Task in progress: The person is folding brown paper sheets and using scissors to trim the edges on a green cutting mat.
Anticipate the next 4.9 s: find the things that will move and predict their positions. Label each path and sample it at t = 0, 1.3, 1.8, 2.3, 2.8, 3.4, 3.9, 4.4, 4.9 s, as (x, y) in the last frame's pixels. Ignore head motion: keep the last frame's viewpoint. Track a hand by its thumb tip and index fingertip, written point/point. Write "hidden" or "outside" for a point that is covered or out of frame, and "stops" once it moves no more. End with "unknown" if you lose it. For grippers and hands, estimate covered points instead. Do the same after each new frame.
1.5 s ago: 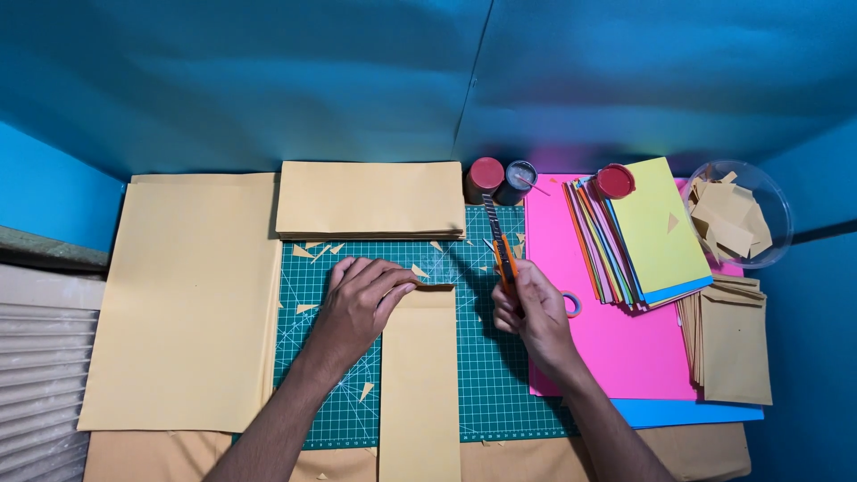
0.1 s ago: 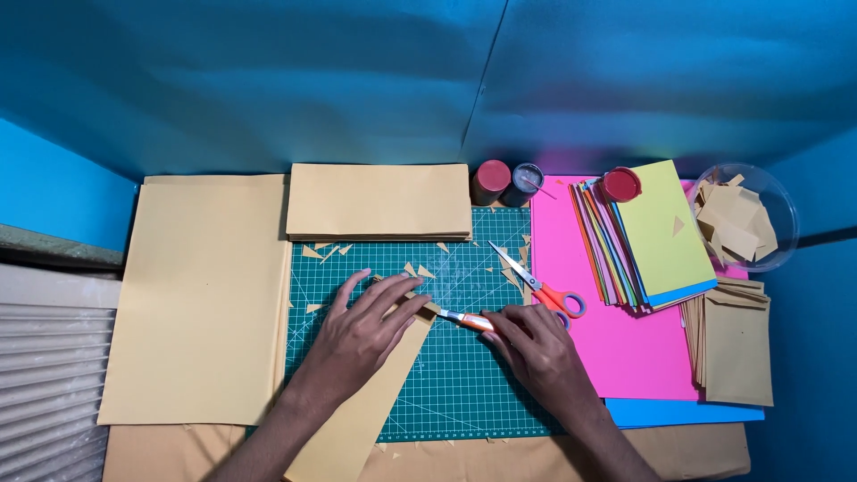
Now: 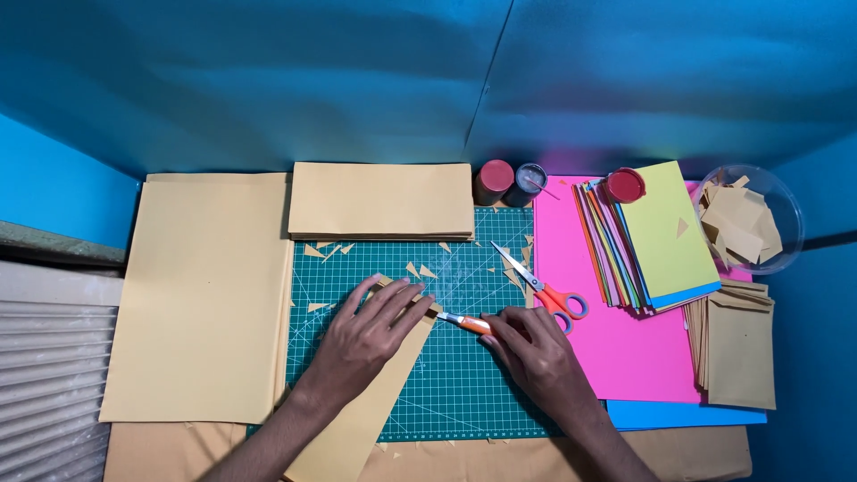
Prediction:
orange utility knife: (475, 325) (476, 318) (477, 317) (476, 316) (479, 313) (477, 308) (471, 302) stops
left hand: (388, 322)/(430, 293) (409, 346)/(437, 309) (410, 342)/(435, 311) (409, 342)/(433, 310) (408, 343)/(433, 311) (407, 343)/(433, 311) (409, 344)/(432, 310) (415, 337)/(424, 304) (415, 341)/(416, 302)
right hand: (485, 341)/(485, 312) (496, 333)/(473, 305) (496, 334)/(473, 306) (500, 333)/(476, 304) (501, 324)/(474, 300) (497, 320)/(472, 297) (493, 313)/(466, 291) stops

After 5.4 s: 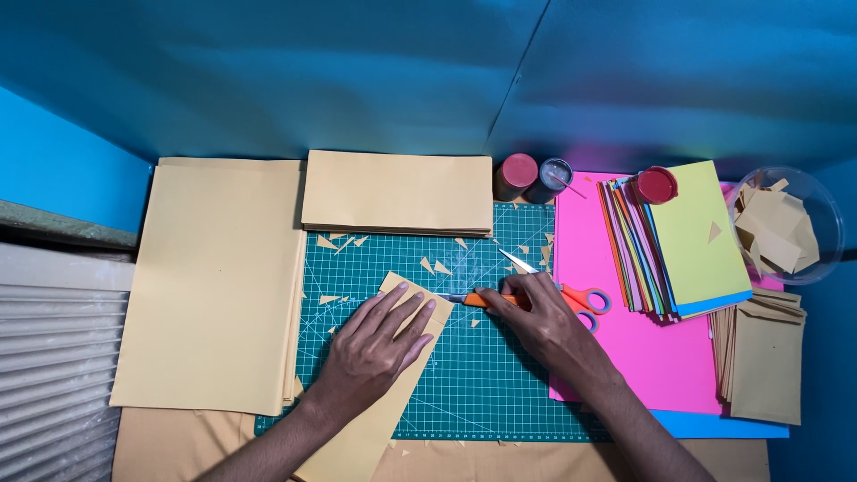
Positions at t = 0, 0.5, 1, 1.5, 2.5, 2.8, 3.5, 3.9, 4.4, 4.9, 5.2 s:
brown paper envelope: (383, 395) (383, 396) (383, 395) (382, 395) (380, 397) (380, 396) (380, 394) (388, 392) (384, 388) (364, 380) (409, 335)
orange utility knife: (482, 300) (477, 297) (472, 293) (461, 287) (446, 281) (444, 280) (456, 278) (575, 287) (608, 285) (576, 258) (585, 259)
left hand: (429, 337)/(433, 303) (428, 337)/(434, 303) (427, 336)/(433, 303) (429, 338)/(433, 303) (428, 333)/(431, 311) (427, 333)/(431, 311) (428, 336)/(436, 307) (428, 338)/(460, 298) (428, 363)/(356, 294) (381, 325)/(351, 300) (416, 282)/(394, 271)
right hand: (505, 318)/(481, 291) (499, 311)/(474, 285) (498, 311)/(470, 283) (486, 304)/(458, 276) (463, 291)/(446, 278) (461, 290)/(443, 276) (474, 290)/(461, 271) (582, 303)/(558, 324) (601, 305)/(601, 263) (578, 288)/(590, 241) (561, 284)/(570, 254)

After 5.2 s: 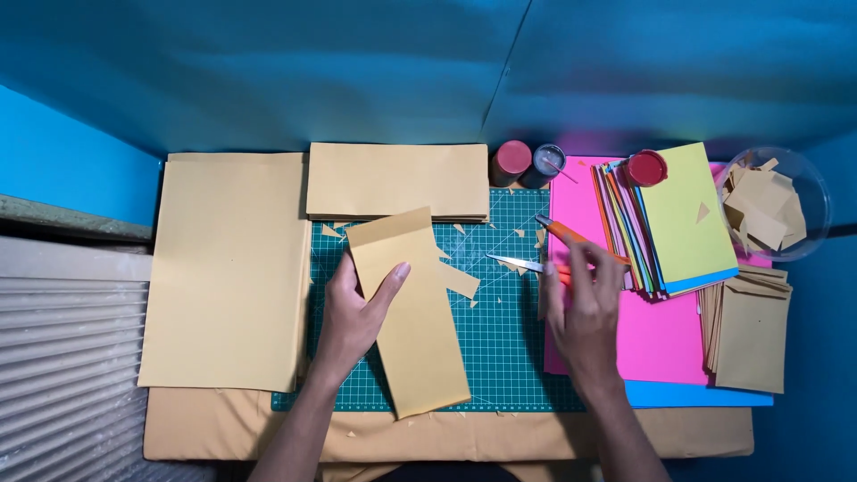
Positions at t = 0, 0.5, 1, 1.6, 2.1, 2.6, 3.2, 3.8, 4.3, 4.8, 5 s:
brown paper envelope: (411, 316) (419, 268) (439, 271) (389, 293) (373, 291) (432, 335) (436, 339) (466, 299) (451, 263) (412, 243) (391, 238)
orange-handled scissors: (552, 270) (552, 270) (552, 270) (552, 270) (562, 270) (565, 274) (534, 275) (532, 258) (511, 268) (521, 309) (503, 344)
left hand: (416, 266)/(396, 257) (379, 257)/(333, 232) (350, 283)/(331, 252) (491, 262)/(490, 228) (482, 257)/(479, 242) (458, 241)/(457, 229) (451, 249)/(454, 235) (455, 299)/(425, 232) (453, 318)/(453, 290) (457, 323)/(450, 293) (449, 304)/(438, 277)
right hand: (555, 265)/(564, 237) (517, 298)/(536, 264) (547, 258)/(546, 244) (505, 268)/(504, 257) (591, 296)/(573, 262) (586, 297)/(580, 260) (519, 304)/(520, 270) (507, 277)/(517, 256) (491, 290)/(495, 263) (501, 334)/(503, 309) (487, 373)/(488, 350)

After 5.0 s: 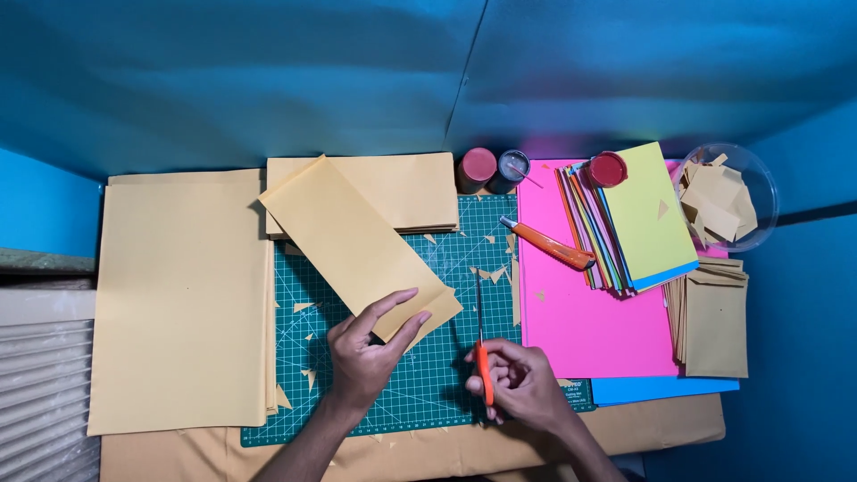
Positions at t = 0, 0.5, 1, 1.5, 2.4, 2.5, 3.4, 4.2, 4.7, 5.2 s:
brown paper envelope: (359, 254) (355, 251) (358, 251) (360, 250) (363, 251) (362, 251) (395, 259) stops
orange-handled scissors: (481, 353) (471, 357) (469, 356) (466, 356) (466, 358) (466, 360) (464, 393) stops
left hand: (424, 319)/(410, 292) (429, 317)/(408, 288) (430, 319)/(410, 288) (430, 320)/(410, 291) (432, 321)/(412, 292) (432, 322)/(412, 293) (411, 396)/(437, 308) (414, 396)/(441, 308) stops
right hand: (467, 386)/(466, 362) (461, 390)/(453, 372) (456, 390)/(452, 372) (455, 392)/(452, 375) (452, 396)/(450, 376) (450, 394)/(449, 380) (473, 432)/(460, 417) (466, 439)/(453, 422) (463, 442)/(455, 426) (461, 442)/(457, 432)

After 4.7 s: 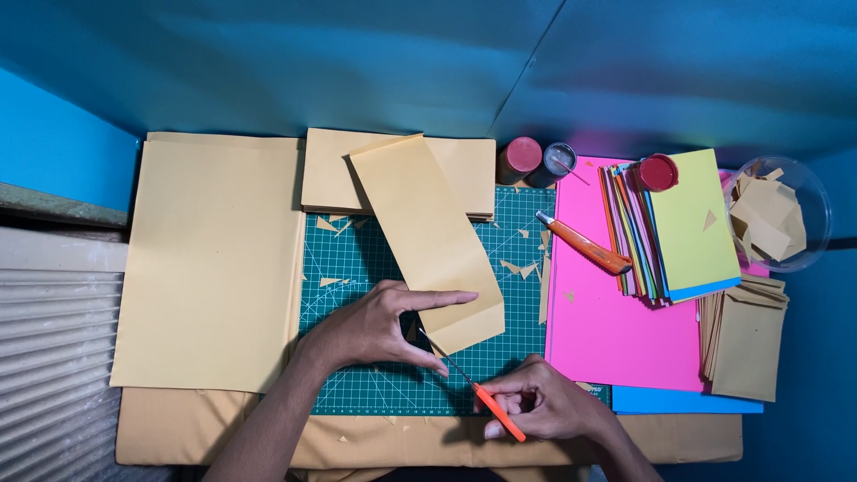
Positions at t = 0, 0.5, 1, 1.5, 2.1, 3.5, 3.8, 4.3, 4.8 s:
brown paper envelope: (430, 244) (430, 243) (419, 242) (431, 256) (464, 331) (415, 168) (386, 167) (364, 171) (364, 191)
orange-handled scissors: (479, 390) (481, 389) (557, 370) (579, 320) (585, 341) (577, 316) (578, 322) (552, 329) (495, 325)
left hand: (438, 381)/(471, 297) (441, 378)/(474, 298) (434, 317)/(453, 297) (440, 338)/(446, 272) (409, 382)/(450, 360) (456, 300)/(462, 274) (450, 291)/(452, 267) (445, 285)/(447, 263) (448, 289)/(446, 270)
right hand: (482, 435)/(474, 418) (481, 435)/(476, 425) (554, 413)/(541, 366) (587, 348)/(601, 329) (531, 276)/(529, 241) (569, 339)/(578, 307) (580, 362)/(593, 322) (553, 364)/(541, 324) (477, 355)/(468, 332)

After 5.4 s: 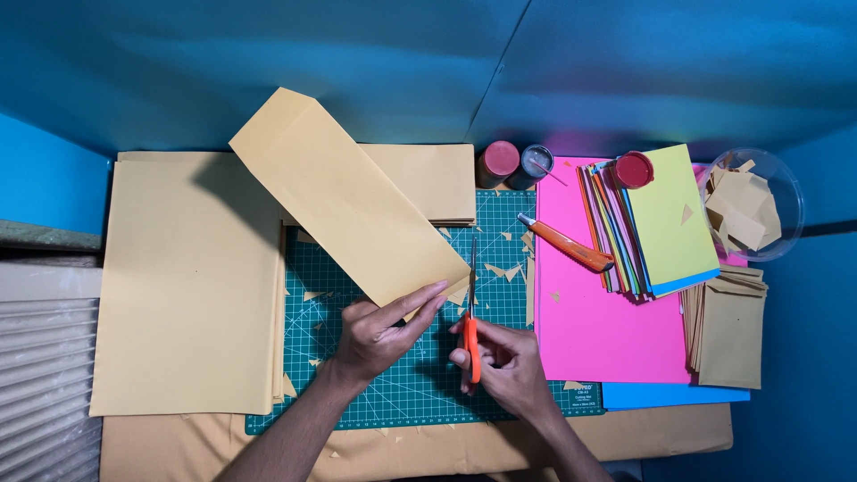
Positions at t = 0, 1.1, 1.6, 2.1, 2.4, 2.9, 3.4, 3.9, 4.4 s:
brown paper envelope: (354, 204) (366, 206) (386, 207) (407, 222) (406, 225) (405, 224) (407, 232) (409, 239) (410, 245)
orange-handled scissors: (471, 327) (475, 330) (506, 395) (471, 396) (461, 392) stops
left hand: (438, 302)/(437, 283) (443, 310)/(440, 286) (436, 361)/(443, 297) (430, 384)/(457, 319) (429, 385)/(456, 320) (427, 391)/(455, 317) (428, 391)/(455, 316) (429, 389)/(457, 315) (421, 381)/(458, 321)
right hand: (450, 358)/(449, 329) (454, 361)/(452, 336) (501, 434)/(490, 411) (478, 440)/(455, 409) (469, 436)/(444, 402) (467, 436)/(439, 408) (469, 441)/(447, 415) stops

